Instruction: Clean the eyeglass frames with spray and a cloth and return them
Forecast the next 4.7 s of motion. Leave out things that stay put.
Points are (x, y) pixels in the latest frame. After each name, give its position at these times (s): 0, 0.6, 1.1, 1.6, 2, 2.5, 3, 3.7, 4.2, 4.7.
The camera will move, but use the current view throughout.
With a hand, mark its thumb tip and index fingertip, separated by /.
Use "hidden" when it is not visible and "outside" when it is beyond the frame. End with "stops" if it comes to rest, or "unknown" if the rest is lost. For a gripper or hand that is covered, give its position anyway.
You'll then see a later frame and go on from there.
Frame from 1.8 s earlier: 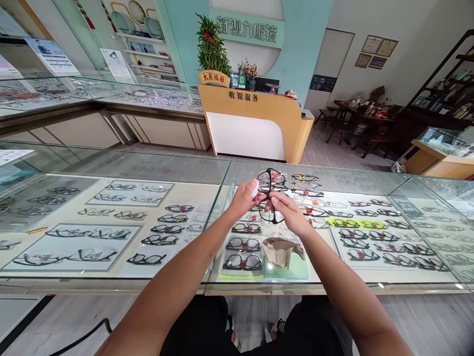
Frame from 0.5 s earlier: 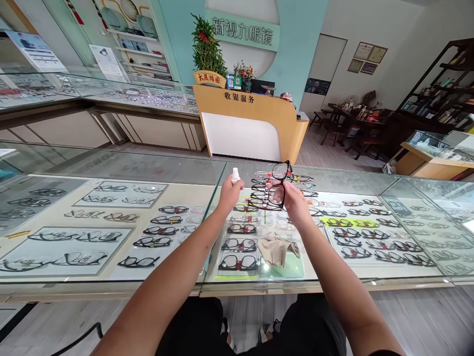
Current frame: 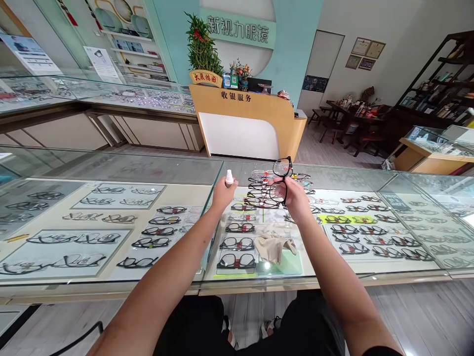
black-framed eyeglasses: (281, 181) (286, 177) (288, 176) (292, 175) (287, 177) (284, 180) (278, 183) (272, 191) (273, 190) (263, 195)
beige cleaning cloth: (274, 248) (274, 248) (283, 244) (258, 204) (256, 190) (260, 190) (255, 185) (249, 183) (250, 180) hidden
left hand: (237, 182)/(235, 181) (235, 178)/(230, 172) (277, 246)/(276, 241) (260, 195)/(258, 194) (253, 191)/(253, 184) (255, 195)/(259, 184) (254, 192)/(259, 179) (242, 176)/(248, 175) (250, 187)/(251, 172) unknown
right hand: (284, 178)/(276, 182) (290, 176)/(280, 179) (291, 174)/(282, 178) (295, 173)/(285, 176) (289, 176)/(280, 179) (286, 178)/(278, 184) (281, 183)/(278, 193) (273, 191)/(276, 203) (275, 189)/(274, 201) (264, 195)/(266, 206)

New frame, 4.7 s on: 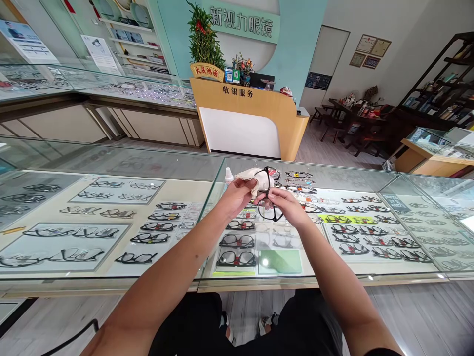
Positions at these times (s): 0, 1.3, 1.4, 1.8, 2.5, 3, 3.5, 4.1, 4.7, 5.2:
black-framed eyeglasses: (265, 194) (267, 195) (267, 196) (264, 197) (263, 198) (263, 198) (262, 199) (262, 198) (261, 198) (275, 185)
beige cleaning cloth: hidden (263, 185) (263, 184) (260, 184) (258, 185) (257, 184) (258, 184) (257, 183) (258, 183) (253, 180)
right hand: (267, 194)/(268, 205) (266, 195)/(259, 201) (266, 195)/(259, 200) (262, 199)/(254, 206) (263, 197)/(255, 207) (261, 198)/(255, 208) (262, 199)/(255, 209) (262, 198)/(255, 208) (260, 197)/(254, 209) (280, 184)/(270, 192)

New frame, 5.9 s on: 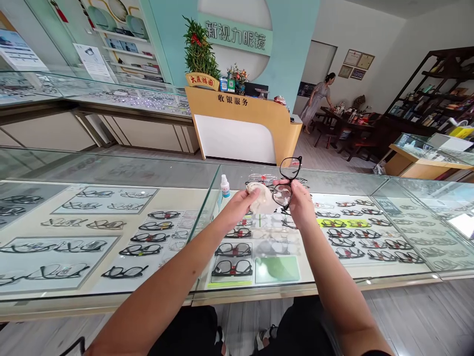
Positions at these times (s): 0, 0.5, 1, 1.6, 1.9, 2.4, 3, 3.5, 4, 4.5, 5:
black-framed eyeglasses: (287, 182) (278, 185) (277, 186) (271, 190) (272, 190) (271, 191) (270, 191) (272, 189) (267, 191) (267, 192) (271, 189)
left hand: (261, 188)/(263, 195) (272, 200)/(271, 202) (275, 203)/(271, 201) (268, 193)/(272, 195) (273, 201)/(273, 197) (273, 199)/(273, 194) (277, 204)/(270, 196) (271, 199)/(267, 200) (266, 194)/(265, 196) (268, 195)/(265, 194) (273, 203)/(269, 198)
right hand: (291, 182)/(281, 184) (282, 185)/(272, 188) (281, 185)/(271, 187) (274, 190)/(265, 195) (276, 188)/(269, 192) (273, 190)/(265, 194) (271, 192)/(266, 198) (273, 189)/(265, 193) (270, 193)/(259, 196) (270, 195)/(260, 207) (275, 189)/(261, 193)

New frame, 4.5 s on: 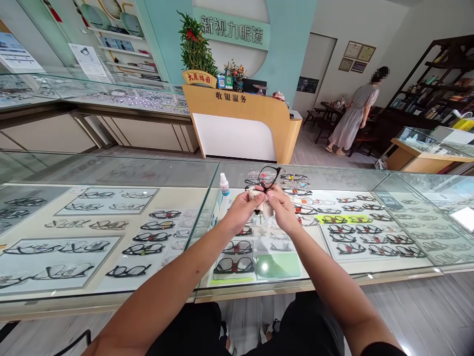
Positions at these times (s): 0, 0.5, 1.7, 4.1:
black-framed eyeglasses: (266, 190) (270, 187) (270, 186) (288, 183)
beige cleaning cloth: (259, 202) (262, 201) (264, 202) (253, 187)
left hand: (266, 193)/(263, 192) (271, 201)/(267, 196) (265, 193)/(267, 197) (237, 177)/(252, 176)
right hand: (268, 192)/(259, 205) (273, 187)/(259, 191) (274, 186)/(261, 190) (291, 179)/(278, 184)

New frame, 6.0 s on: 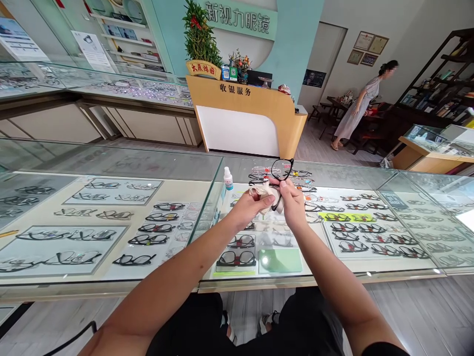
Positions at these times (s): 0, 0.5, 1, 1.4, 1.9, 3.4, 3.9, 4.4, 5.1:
black-framed eyeglasses: (279, 183) (271, 188) (273, 185) (274, 185) (299, 174) (282, 200) (275, 188) (264, 177) (303, 113)
beige cleaning cloth: (265, 195) (257, 193) (259, 193) (263, 195) (266, 205) hidden hidden hidden hidden
left hand: (280, 199)/(267, 202) (271, 186)/(265, 197) (273, 193)/(266, 193) (269, 183)/(269, 193) (279, 199)/(267, 207) (274, 207)/(269, 171) (265, 191)/(257, 170) (258, 180)/(244, 165) (287, 129)/(258, 91)
right hand: (281, 182)/(267, 188) (269, 190)/(269, 209) (273, 187)/(271, 204) (275, 188)/(274, 205) (304, 173)/(294, 172) (295, 184)/(279, 211) (300, 176)/(276, 194) (275, 189)/(284, 171) (321, 140)/(339, 111)

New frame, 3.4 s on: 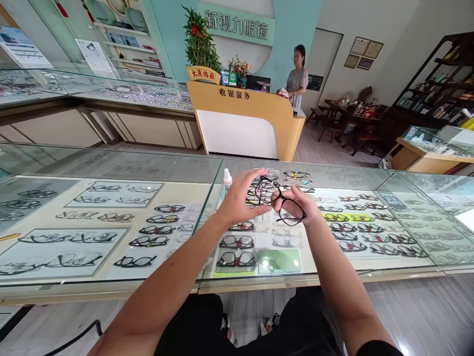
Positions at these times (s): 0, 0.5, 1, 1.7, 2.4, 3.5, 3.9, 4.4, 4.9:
black-framed eyeglasses: (279, 199) (273, 188) (262, 178) (296, 117) (296, 117) (291, 115) (291, 118) stops
left hand: (272, 206)/(266, 171) (263, 191)/(255, 171) (256, 181)/(243, 166) (282, 131)/(254, 97) (271, 133)/(259, 99) (272, 126)/(251, 101) (276, 129)/(255, 101) stops
right hand: (292, 184)/(276, 210) (296, 176)/(274, 194) (273, 188)/(281, 172) (313, 141)/(329, 114) (314, 134)/(330, 113) (306, 132)/(322, 113) (303, 134)/(316, 117) (302, 136)/(314, 119) (301, 136)/(310, 122)

